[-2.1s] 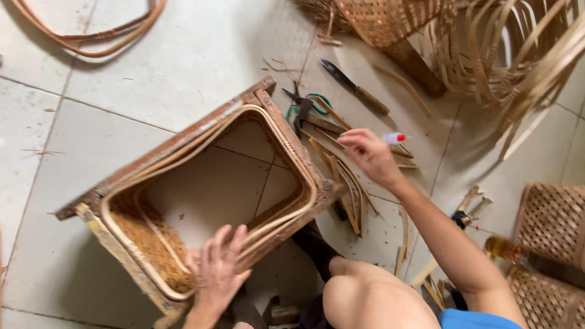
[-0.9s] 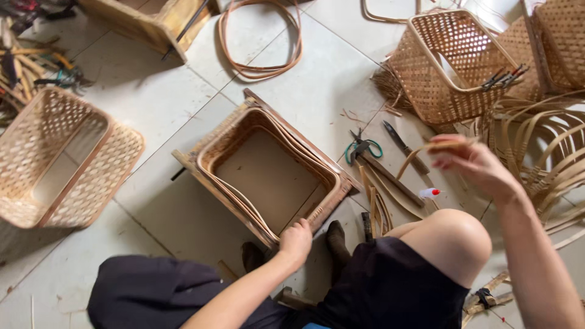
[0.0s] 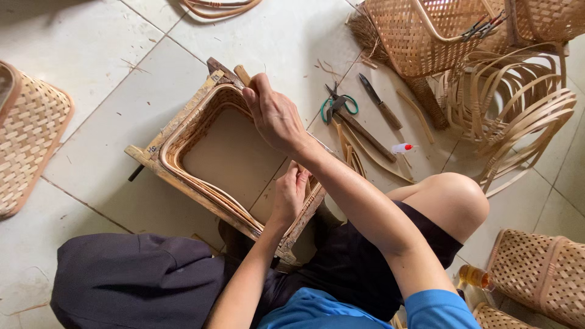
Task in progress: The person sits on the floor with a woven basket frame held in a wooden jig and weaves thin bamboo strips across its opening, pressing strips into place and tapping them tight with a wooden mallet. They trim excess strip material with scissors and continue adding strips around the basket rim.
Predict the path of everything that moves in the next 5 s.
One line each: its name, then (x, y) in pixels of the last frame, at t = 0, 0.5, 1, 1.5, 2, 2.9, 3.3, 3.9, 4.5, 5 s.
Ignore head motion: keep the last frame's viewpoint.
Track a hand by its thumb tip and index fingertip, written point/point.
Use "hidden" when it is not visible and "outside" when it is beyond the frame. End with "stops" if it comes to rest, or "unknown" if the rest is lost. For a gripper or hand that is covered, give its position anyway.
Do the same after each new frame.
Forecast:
curved tan bamboo strip: (279, 119) (263, 130) (267, 139) (270, 136) (270, 153) stops
curved pale bamboo strip: hidden hidden hidden hidden (373, 159) (264, 126) (257, 151) (255, 156) (253, 156) (266, 113)
left hand: (307, 169)/(306, 166) (299, 166)/(299, 165) (290, 165)/(289, 169) (296, 162)/(294, 163) (287, 230)/(285, 219) (294, 198)/(286, 175) (286, 199)/(284, 192) (284, 187)/(285, 185) (282, 175)/(280, 170) (315, 299)/(341, 273)
right hand: (248, 87)/(255, 92) (232, 108)/(236, 94) (230, 120)/(229, 117) (241, 124)/(235, 106) (354, 139)/(353, 136) (236, 92)/(239, 93) (221, 118)/(230, 120) (214, 131)/(216, 126) (238, 146)/(228, 129) (273, 244)/(260, 213)

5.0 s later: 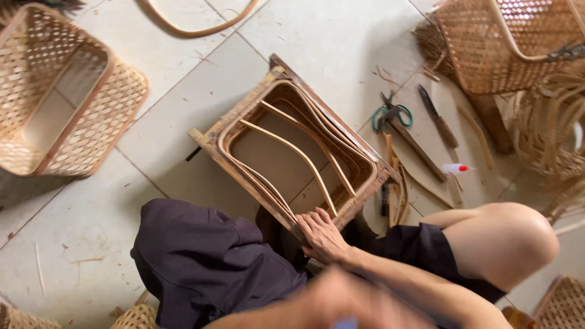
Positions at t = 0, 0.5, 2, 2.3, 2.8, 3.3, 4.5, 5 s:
wooden jig with woven basket: (295, 157) (297, 82) (291, 142) (291, 141) (274, 146) (283, 149) (288, 151) (289, 151)
short bamboo strip: hidden hidden hidden hidden (390, 177) (390, 186) (398, 187) (397, 189)
wooden-handled hammer: (414, 146) (414, 146) (396, 195) (394, 203) (425, 161) stops
left hand: (364, 323)/(393, 300) (330, 283)/(329, 264) (319, 201)/(315, 175) (317, 204)/(316, 177) (296, 214)/(295, 185) (313, 216)/(307, 193) (324, 198)/(320, 193) (319, 218)/(319, 198)
right hand: (306, 248)/(298, 215) (348, 147)/(338, 130) (384, 199)/(389, 186) (380, 206)/(385, 192) (412, 157)/(421, 151) (386, 177)/(395, 178) (360, 204)/(363, 199) (357, 199)/(354, 190)

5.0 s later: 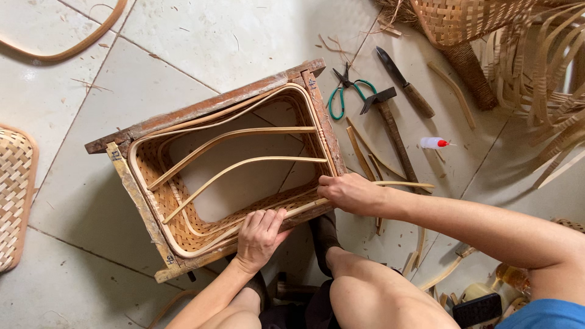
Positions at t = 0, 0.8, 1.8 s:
short bamboo strip: (367, 185) (302, 155) (300, 156)
left hand: (289, 229)/(283, 209) (292, 228)/(280, 208) (245, 109)/(242, 103)
right hand: (325, 201)/(321, 190) (281, 93)/(281, 105) (275, 111)/(278, 110)

